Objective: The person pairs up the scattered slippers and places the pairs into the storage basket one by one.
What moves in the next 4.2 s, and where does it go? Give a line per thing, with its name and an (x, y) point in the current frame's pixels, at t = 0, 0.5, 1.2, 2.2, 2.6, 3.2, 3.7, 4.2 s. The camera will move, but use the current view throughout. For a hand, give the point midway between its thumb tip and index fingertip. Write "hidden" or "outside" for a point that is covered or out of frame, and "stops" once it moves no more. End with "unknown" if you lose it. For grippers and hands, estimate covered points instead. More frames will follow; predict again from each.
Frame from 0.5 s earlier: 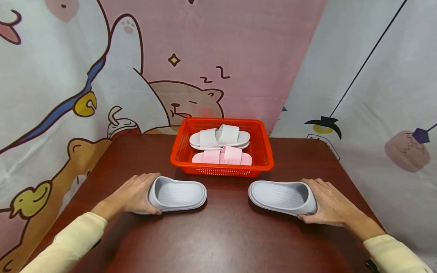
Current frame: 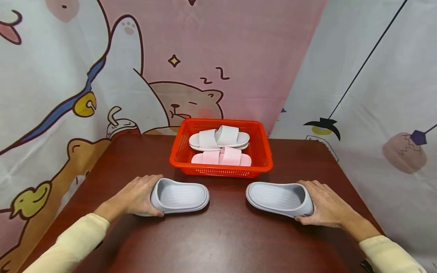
light gray slipper: (171, 197) (174, 196) (179, 197) (188, 198) (192, 199) (197, 199) (201, 200) (202, 202)
light gray slipper: (284, 199) (281, 199) (275, 199) (264, 199) (260, 199) (253, 197) (248, 199) (244, 199)
left hand: (168, 196) (171, 195) (177, 196) (186, 197) (190, 198) (197, 198) (200, 199) (206, 199)
right hand: (300, 201) (296, 201) (290, 199) (279, 200) (275, 200) (267, 197) (263, 199) (257, 197)

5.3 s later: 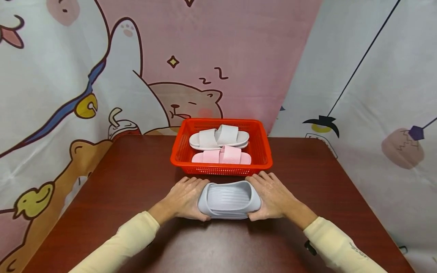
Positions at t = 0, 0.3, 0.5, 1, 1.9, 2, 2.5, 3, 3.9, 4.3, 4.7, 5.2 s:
light gray slipper: (237, 199) (235, 198) (234, 200) (232, 200) (230, 199) (230, 199) (231, 201) (230, 200) (229, 198) stops
right hand: (250, 198) (248, 200) (245, 201) (239, 202) (237, 198) (239, 199) (241, 201) (239, 199) (241, 198) (239, 196) (243, 184) (257, 161)

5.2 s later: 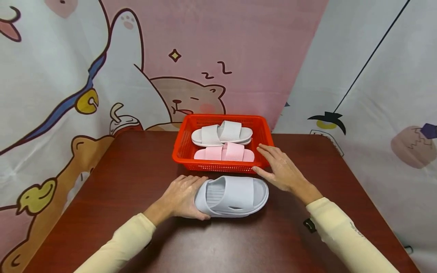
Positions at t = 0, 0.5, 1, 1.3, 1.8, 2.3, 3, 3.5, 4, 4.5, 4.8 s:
light gray slipper: (204, 202) (203, 203) (200, 202) (199, 198) (198, 190) (200, 178) (202, 163) (203, 150) (207, 144) (209, 143) (212, 141)
light gray slipper: (229, 195) (227, 195) (225, 193) (224, 189) (226, 179) (228, 168) (229, 153) (229, 140) (232, 132) stops
left hand: (213, 197) (211, 198) (209, 196) (209, 192) (209, 183) (212, 172) (212, 158) (215, 146) (218, 140) (219, 139) (222, 136)
right hand: (260, 159) (269, 151) (271, 153) unknown

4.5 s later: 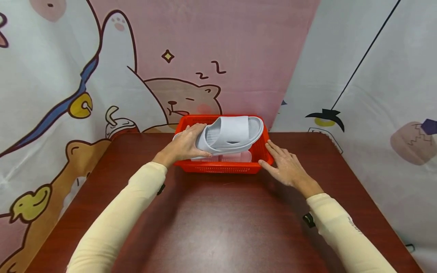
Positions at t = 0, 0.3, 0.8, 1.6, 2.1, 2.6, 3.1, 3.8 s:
light gray slipper: (204, 145) (208, 142) (209, 135) (212, 134) (213, 133) (211, 133) (212, 130) (210, 129)
light gray slipper: (228, 133) (231, 132) (230, 124) (230, 119) (229, 119) (228, 119) (229, 116) (228, 114)
left hand: (215, 141) (218, 137) (219, 132) (219, 127) (218, 126) (217, 127) (217, 125) (212, 130)

